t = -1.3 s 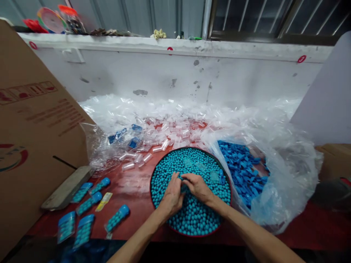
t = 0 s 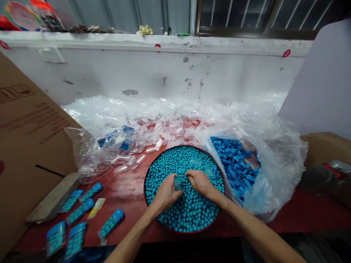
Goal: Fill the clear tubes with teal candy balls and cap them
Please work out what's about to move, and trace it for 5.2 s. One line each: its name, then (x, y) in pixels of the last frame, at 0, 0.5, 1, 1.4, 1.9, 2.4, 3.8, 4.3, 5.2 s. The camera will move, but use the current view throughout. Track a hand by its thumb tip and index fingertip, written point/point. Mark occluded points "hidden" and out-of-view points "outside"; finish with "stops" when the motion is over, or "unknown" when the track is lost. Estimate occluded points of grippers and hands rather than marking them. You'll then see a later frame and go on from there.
clear tube of teal candy: (178, 183) (183, 188) (182, 187) (185, 187) (185, 192) (160, 183) hidden hidden (180, 182)
left hand: (182, 192)/(179, 177) (183, 194)/(183, 179) (182, 195)/(183, 179) (184, 199)/(186, 181) (183, 196)/(183, 182) (166, 186)/(159, 173) (174, 185)/(171, 172) (187, 177)/(183, 164) (182, 187)/(180, 175)
right hand: (189, 176)/(185, 177) (186, 180)/(178, 176) (208, 167)/(204, 168) (187, 173)/(182, 169) (187, 178)/(180, 173) (160, 166)/(162, 163) (185, 153)/(180, 157) (184, 162)/(181, 161) (193, 182)/(186, 178)

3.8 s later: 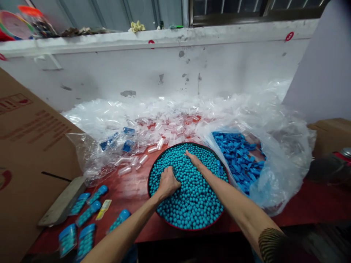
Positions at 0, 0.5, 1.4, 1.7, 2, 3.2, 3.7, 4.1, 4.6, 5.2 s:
clear tube of teal candy: hidden hidden (183, 180) (185, 179) (184, 179) (175, 187) (175, 193) (175, 196) (182, 190) (184, 190)
left hand: (177, 183)/(174, 171) (190, 175)/(185, 162) (185, 185)/(182, 173) (185, 184)/(183, 175) (184, 184)/(182, 177) (175, 190)/(175, 191) (182, 194)/(179, 191) (181, 192)/(178, 189) (184, 188)/(185, 184) (187, 185)/(186, 183)
right hand: (186, 150)/(181, 155) (185, 159)/(183, 159) (195, 179)/(188, 176) (196, 178)/(189, 173) (196, 174)/(191, 173) (200, 176)/(196, 171) (191, 185)/(188, 187) (193, 185)/(187, 181) (189, 185)/(183, 179) (193, 177)/(189, 176)

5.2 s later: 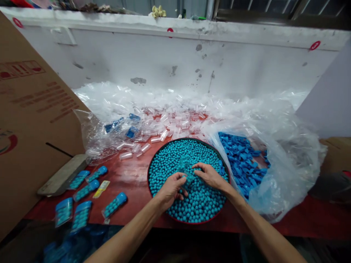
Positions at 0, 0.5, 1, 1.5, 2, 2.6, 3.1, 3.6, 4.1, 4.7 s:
clear tube of teal candy: (184, 183) (183, 181) (181, 178) (180, 179) (180, 180) (179, 182) (181, 186) (184, 187) (186, 192) (184, 183)
blue plastic cap: hidden hidden hidden hidden hidden (203, 174) (185, 178) (187, 180) (187, 186) (186, 177)
handful of blue caps: hidden hidden (245, 160) (224, 160) (218, 166) (209, 168) stops
left hand: (188, 178)/(187, 177) (188, 179)/(186, 175) (182, 176)/(180, 172) (182, 176)/(180, 174) (182, 176)/(180, 174) (182, 178)/(181, 176) (184, 182)/(183, 179) (187, 186)/(187, 172) (188, 190)/(191, 181) (188, 184)/(186, 172)
right hand: (194, 172)/(190, 171) (204, 174)/(200, 169) (236, 158)/(239, 155) (214, 160)/(212, 154) (215, 155)/(215, 149) (207, 176)/(204, 175) (188, 178)/(188, 178) (190, 180)/(192, 182) (192, 186)/(194, 189) (191, 181)/(186, 173)

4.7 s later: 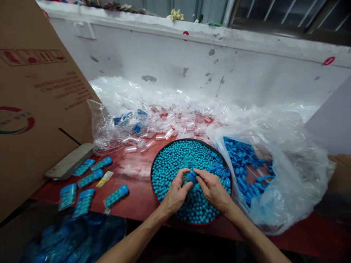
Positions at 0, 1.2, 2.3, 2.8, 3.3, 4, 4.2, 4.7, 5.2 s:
clear tube of teal candy: (189, 182) (190, 190) (191, 193) (190, 198) (126, 183) (133, 161) stops
clear tube of teal candy: hidden hidden hidden hidden hidden (185, 168) (185, 169) (192, 172) (191, 175)
blue plastic cap: (191, 176) (191, 183) (190, 183) (188, 186) (129, 173) (127, 164) stops
blue plastic cap: hidden hidden hidden hidden hidden hidden (204, 171) (206, 176) (196, 169)
left hand: (193, 183)/(191, 172) (194, 189)/(194, 178) (193, 188)/(194, 181) (191, 189)/(192, 186) (132, 174)/(129, 167) (184, 171)/(183, 164) (185, 171)/(184, 167) (193, 175)/(195, 170) (194, 173)/(195, 172)
right hand: (196, 181)/(191, 172) (197, 183)/(193, 181) (191, 201)/(190, 182) (183, 207)/(188, 183) (212, 172)/(209, 167) (209, 168)/(213, 167) (203, 172)/(207, 170) (207, 181)/(206, 180) (198, 170)/(193, 166)

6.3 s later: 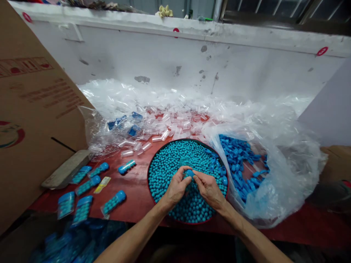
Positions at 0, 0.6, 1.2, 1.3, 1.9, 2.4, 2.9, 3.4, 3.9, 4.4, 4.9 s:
clear tube of teal candy: (188, 180) (183, 182) (188, 185) (188, 186) (180, 189) (133, 185) (128, 186) stops
blue plastic cap: (189, 174) (185, 174) (188, 177) (189, 177) (180, 179) (135, 181) (130, 180) stops
blue plastic cap: hidden hidden hidden hidden hidden hidden hidden hidden hidden (194, 165) (188, 171)
left hand: (193, 177)/(192, 171) (187, 178)/(189, 170) (191, 184)/(193, 172) (192, 184)/(193, 174) (184, 184)/(184, 177) (137, 176)/(135, 169) (184, 171)/(185, 166) (186, 171)/(185, 170) (186, 172)/(185, 173) (185, 175)/(185, 174) (185, 176)/(185, 175)
right hand: (195, 177)/(188, 174) (198, 174)/(195, 170) (184, 196)/(192, 170) (183, 196)/(191, 171) (175, 201)/(183, 173) (207, 167)/(204, 162) (190, 169)/(186, 164) (210, 162)/(213, 161) (200, 163)/(198, 159) (193, 167)/(191, 166) (191, 168)/(190, 170)

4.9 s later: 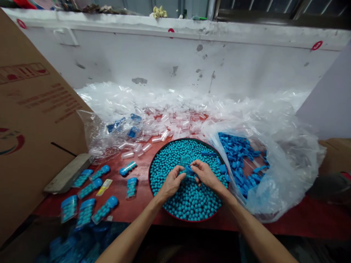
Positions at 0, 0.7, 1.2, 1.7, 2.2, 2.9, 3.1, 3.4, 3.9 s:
clear tube of teal candy: (184, 174) (185, 178) (186, 179) (188, 185) (184, 190) (139, 180) (138, 185) stops
blue plastic cap: (189, 170) (186, 173) (188, 175) (187, 176) (183, 180) (151, 178) (141, 178) stops
left hand: (186, 174)/(186, 173) (188, 176)/(188, 169) (190, 180)/(189, 170) (192, 179)/(191, 173) (188, 181)/(188, 179) (144, 176)/(145, 169) (178, 166)/(176, 161) (185, 166)/(184, 162) (187, 169)/(188, 168)
right hand: (192, 167)/(191, 169) (192, 177)/(184, 172) (194, 173)/(191, 168) (185, 197)/(186, 170) (181, 201)/(182, 175) (200, 164)/(200, 159) (199, 157)/(200, 157) (197, 159)/(196, 159) (193, 161)/(188, 162)

